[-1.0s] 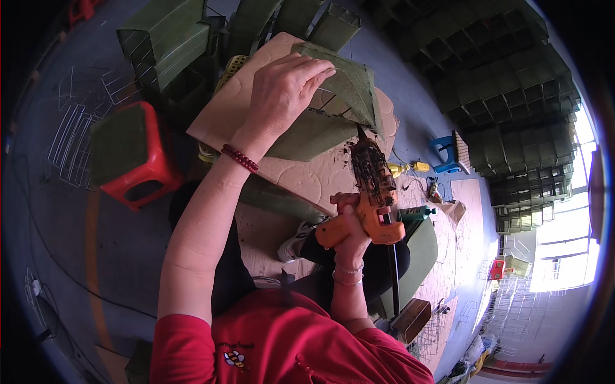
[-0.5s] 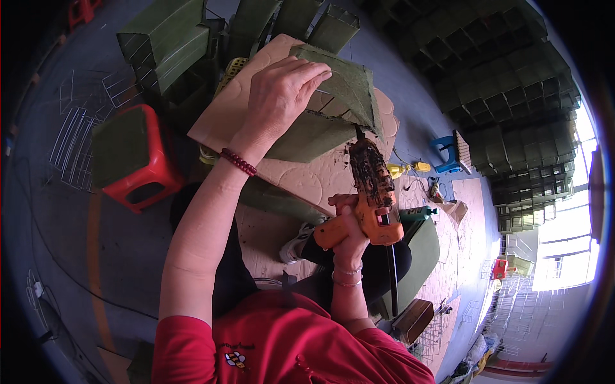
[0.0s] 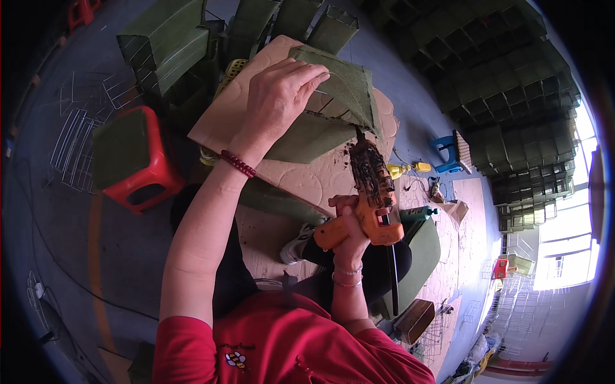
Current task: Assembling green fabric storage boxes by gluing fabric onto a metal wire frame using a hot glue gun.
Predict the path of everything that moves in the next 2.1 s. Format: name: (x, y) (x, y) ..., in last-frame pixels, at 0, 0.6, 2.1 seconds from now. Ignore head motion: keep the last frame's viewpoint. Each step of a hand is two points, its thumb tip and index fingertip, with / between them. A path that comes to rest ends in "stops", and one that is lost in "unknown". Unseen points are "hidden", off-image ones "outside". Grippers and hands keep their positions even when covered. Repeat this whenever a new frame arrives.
orange hot glue gun: (372, 197) (368, 195) (354, 191)
right hand: (343, 210)/(346, 205) (337, 211)/(340, 202) (323, 209)/(326, 201)

